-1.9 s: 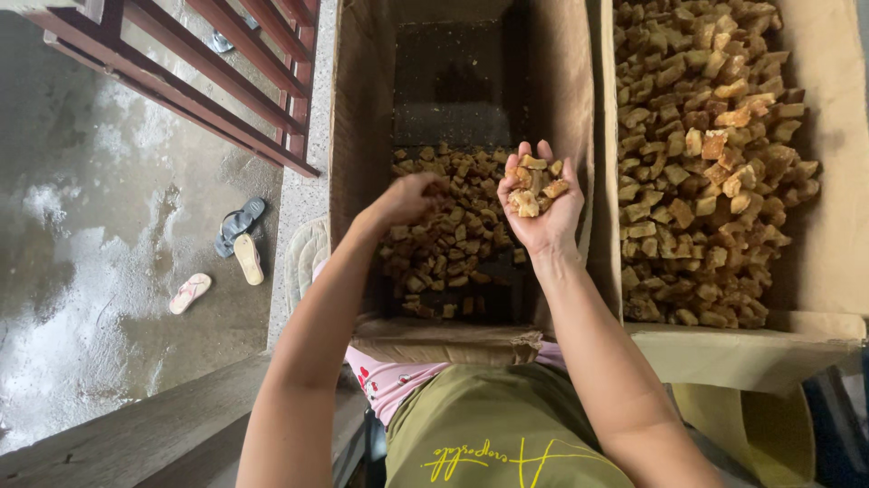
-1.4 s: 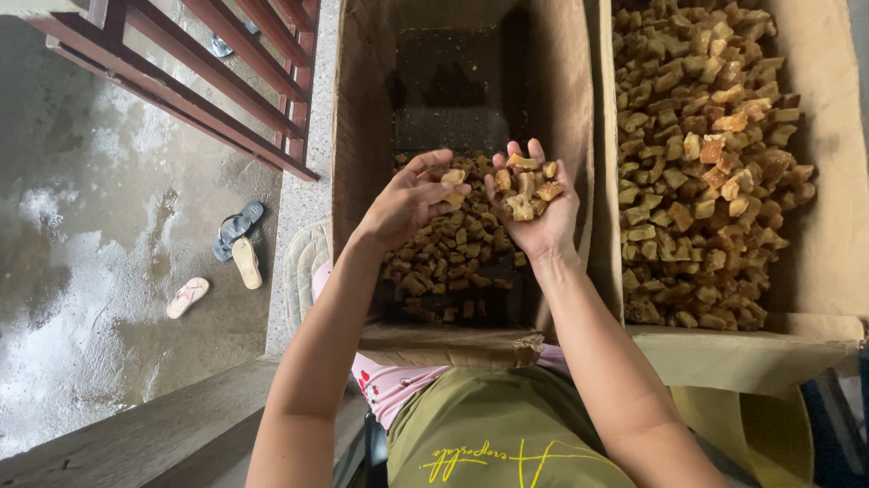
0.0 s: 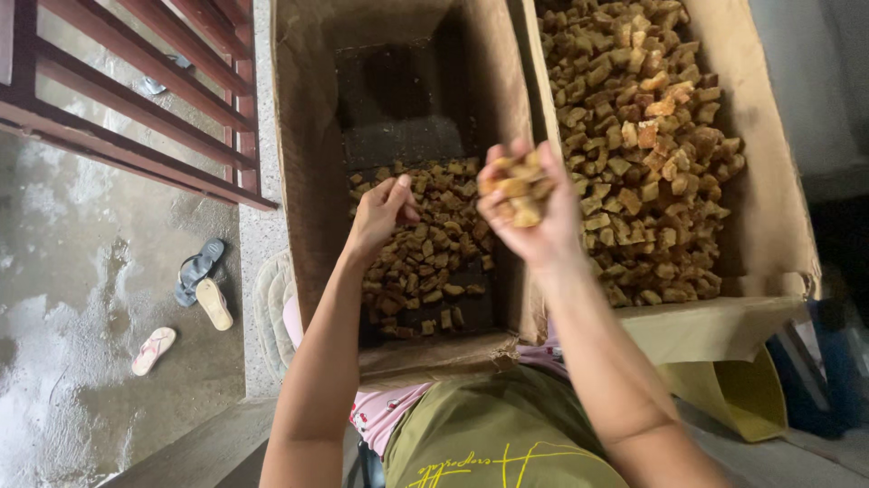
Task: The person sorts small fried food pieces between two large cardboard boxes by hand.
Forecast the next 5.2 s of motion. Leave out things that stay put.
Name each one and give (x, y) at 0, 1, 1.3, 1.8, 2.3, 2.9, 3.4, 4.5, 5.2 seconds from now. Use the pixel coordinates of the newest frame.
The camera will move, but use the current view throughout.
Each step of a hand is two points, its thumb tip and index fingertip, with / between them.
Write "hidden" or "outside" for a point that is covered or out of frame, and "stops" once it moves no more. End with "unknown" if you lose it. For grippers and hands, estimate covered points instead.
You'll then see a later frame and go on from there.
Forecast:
handful of golden fried pieces: hidden hidden (408, 215) (419, 192) (413, 196) (421, 198) (400, 195) (448, 210) (452, 192)
left hand: (405, 176)/(413, 201) (444, 252)/(458, 237) (420, 210)/(426, 202) (415, 186)/(418, 180) (390, 176)/(403, 176) (405, 191)/(423, 182) (374, 174)/(408, 183) (443, 168)/(454, 147) (397, 265)/(393, 231)
right hand: (547, 144)/(526, 153) (498, 163)/(493, 165) (498, 166)/(492, 168) (450, 182)/(432, 183) (460, 174)/(445, 182) (442, 184)/(433, 188) (476, 169)/(449, 168) (474, 170)/(436, 180) (476, 170)/(460, 160)

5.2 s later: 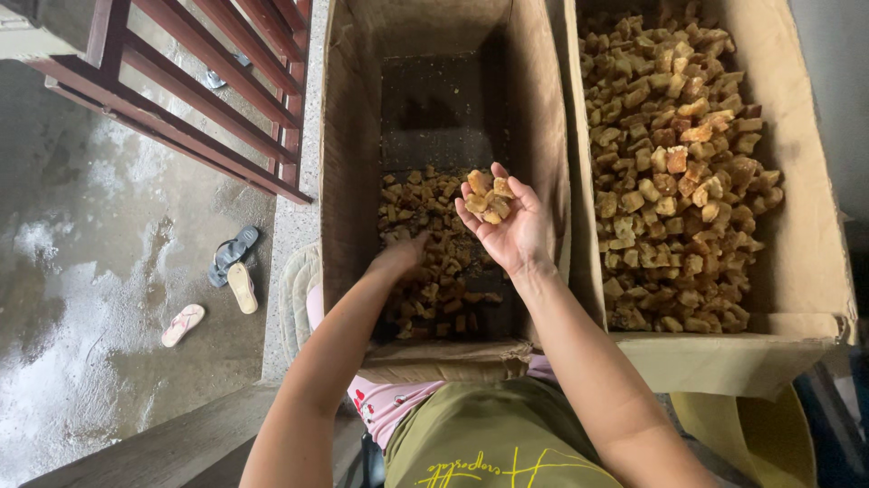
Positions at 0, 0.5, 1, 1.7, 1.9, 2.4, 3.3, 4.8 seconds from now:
handful of golden fried pieces: (486, 197) (511, 196) (549, 188) hidden hidden hidden hidden hidden
handful of golden fried pieces: hidden hidden hidden hidden hidden hidden (454, 191) (478, 198)
left hand: (421, 266)/(420, 232) (415, 220)/(418, 213) (411, 176)/(426, 188) (427, 213)/(439, 194) (440, 205)/(452, 174) (459, 211)/(448, 188) (412, 144)/(457, 153) (433, 191)/(444, 149)
right hand: (512, 177)/(497, 166) (553, 177)/(514, 172) (578, 157)/(543, 152) (617, 135)/(612, 147) (523, 144)/(522, 149) (532, 160)/(526, 161) (493, 171)/(452, 171) (510, 181)/(468, 171)

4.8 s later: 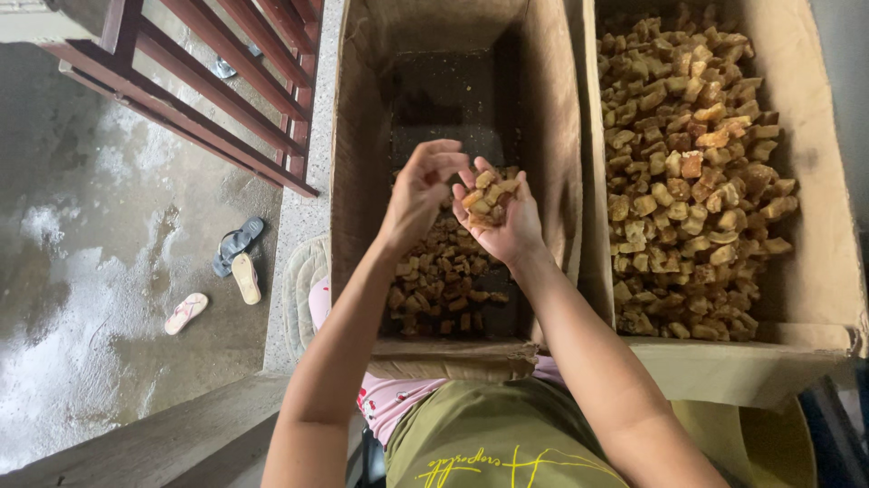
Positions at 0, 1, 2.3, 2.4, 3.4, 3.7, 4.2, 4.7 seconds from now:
handful of golden fried pieces: (489, 198) (509, 199) (487, 210) (490, 207) (526, 187) (530, 187) (520, 192) (497, 201)
left hand: (445, 188)/(459, 147) (421, 263)/(428, 233) (471, 177)/(476, 147) (455, 167)/(445, 149) (472, 233)/(477, 209) (476, 241)/(480, 201) (427, 183)/(436, 193) (450, 167)/(459, 165)
right hand: (522, 182)/(480, 171) (538, 168)/(521, 172) (525, 168)/(469, 167) (528, 168)/(482, 165) (543, 163)/(539, 149) (563, 159)/(544, 152) (573, 163)/(524, 151) (543, 162)/(495, 161)

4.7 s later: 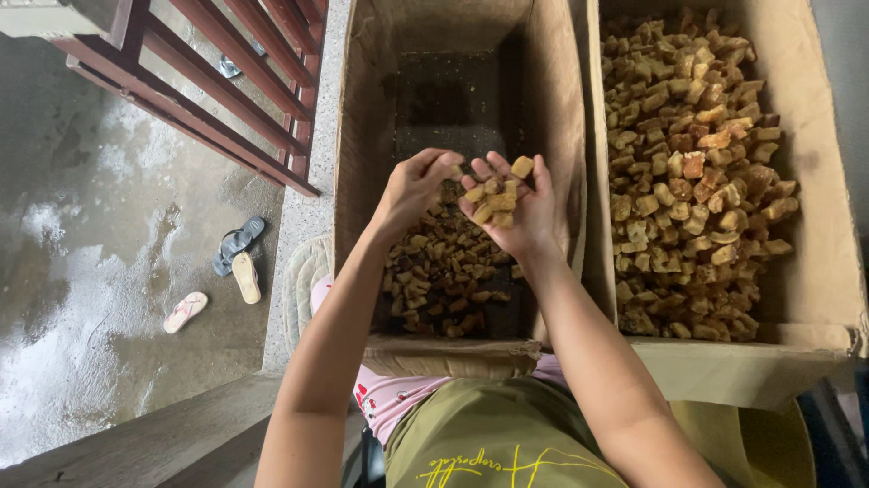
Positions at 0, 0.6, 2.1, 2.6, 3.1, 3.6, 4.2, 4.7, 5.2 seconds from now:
handful of golden fried pieces: (497, 195) (491, 204) (524, 184) (519, 187) (501, 201) (489, 208) (499, 200) (696, 222) hidden
left hand: (450, 161)/(459, 159) (463, 173)/(468, 151) (466, 276)/(472, 248) (437, 176)/(443, 204) (515, 215)/(524, 182) (497, 175)/(506, 141) (379, 160)/(390, 155) (381, 157)/(389, 154) (435, 182)/(434, 175)
right hand: (543, 156)/(495, 155) (515, 165)/(484, 163) (562, 153)/(529, 149) (563, 155)/(521, 149) (524, 167)/(480, 162) (517, 159)/(480, 166) (525, 157)/(498, 178) (730, 181)/(696, 168) (625, 128)/(613, 142)

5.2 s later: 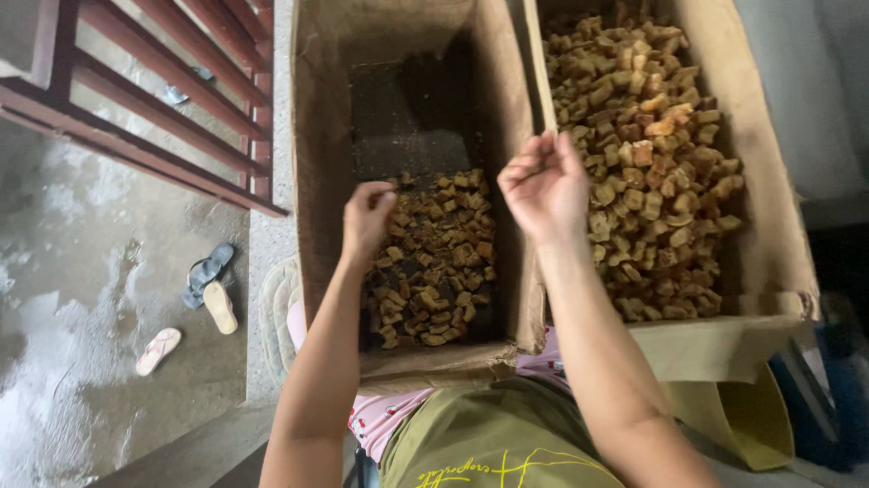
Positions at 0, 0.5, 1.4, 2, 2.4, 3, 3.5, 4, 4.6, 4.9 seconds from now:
handful of golden fried pieces: hidden hidden (396, 207) (391, 209) (401, 211) (418, 211) (417, 209) (416, 213) (427, 217) (431, 211)
left hand: (391, 195)/(389, 188) (479, 206)/(481, 165) (365, 175)/(410, 181) (373, 187)/(390, 177) (376, 185)/(388, 183) (410, 201)/(416, 197) (374, 189)/(393, 177) (368, 186)/(382, 172) (346, 180)/(364, 174) (347, 187)/(360, 177)
right hand: (564, 125)/(554, 140) (556, 145)/(516, 148) (478, 169)/(468, 174) (442, 189)/(424, 182) (464, 173)/(428, 180) (448, 186)/(422, 192) (459, 183)/(417, 188) (455, 188)/(412, 190) (451, 187)/(409, 191) (462, 179)/(418, 186)

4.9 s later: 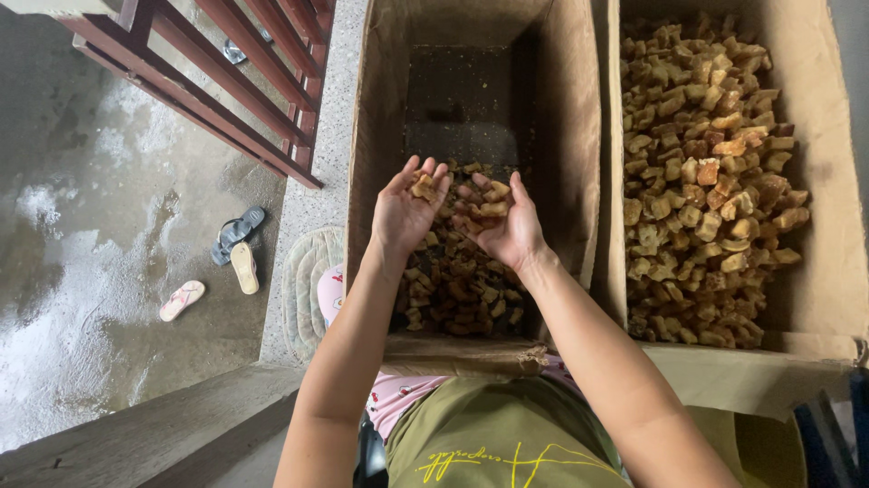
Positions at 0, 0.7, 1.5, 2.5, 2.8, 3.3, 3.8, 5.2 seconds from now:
handful of golden fried pieces: (481, 202) (484, 207) (530, 186) (518, 192) (510, 197) (525, 195) (541, 190) (535, 188)
left hand: (402, 165)/(416, 158) (464, 177)/(486, 165) (440, 211)/(449, 195) (447, 166)/(463, 156) (493, 189)/(508, 151) (484, 167)/(490, 129) (444, 181)/(460, 154) (469, 133)/(474, 124)
right hand: (518, 174)/(472, 174) (515, 183)/(470, 179) (562, 162)/(540, 150) (557, 168)/(524, 150) (540, 172)/(500, 160) (549, 169)/(526, 161) (571, 164)/(555, 156) (571, 163)/(550, 144)

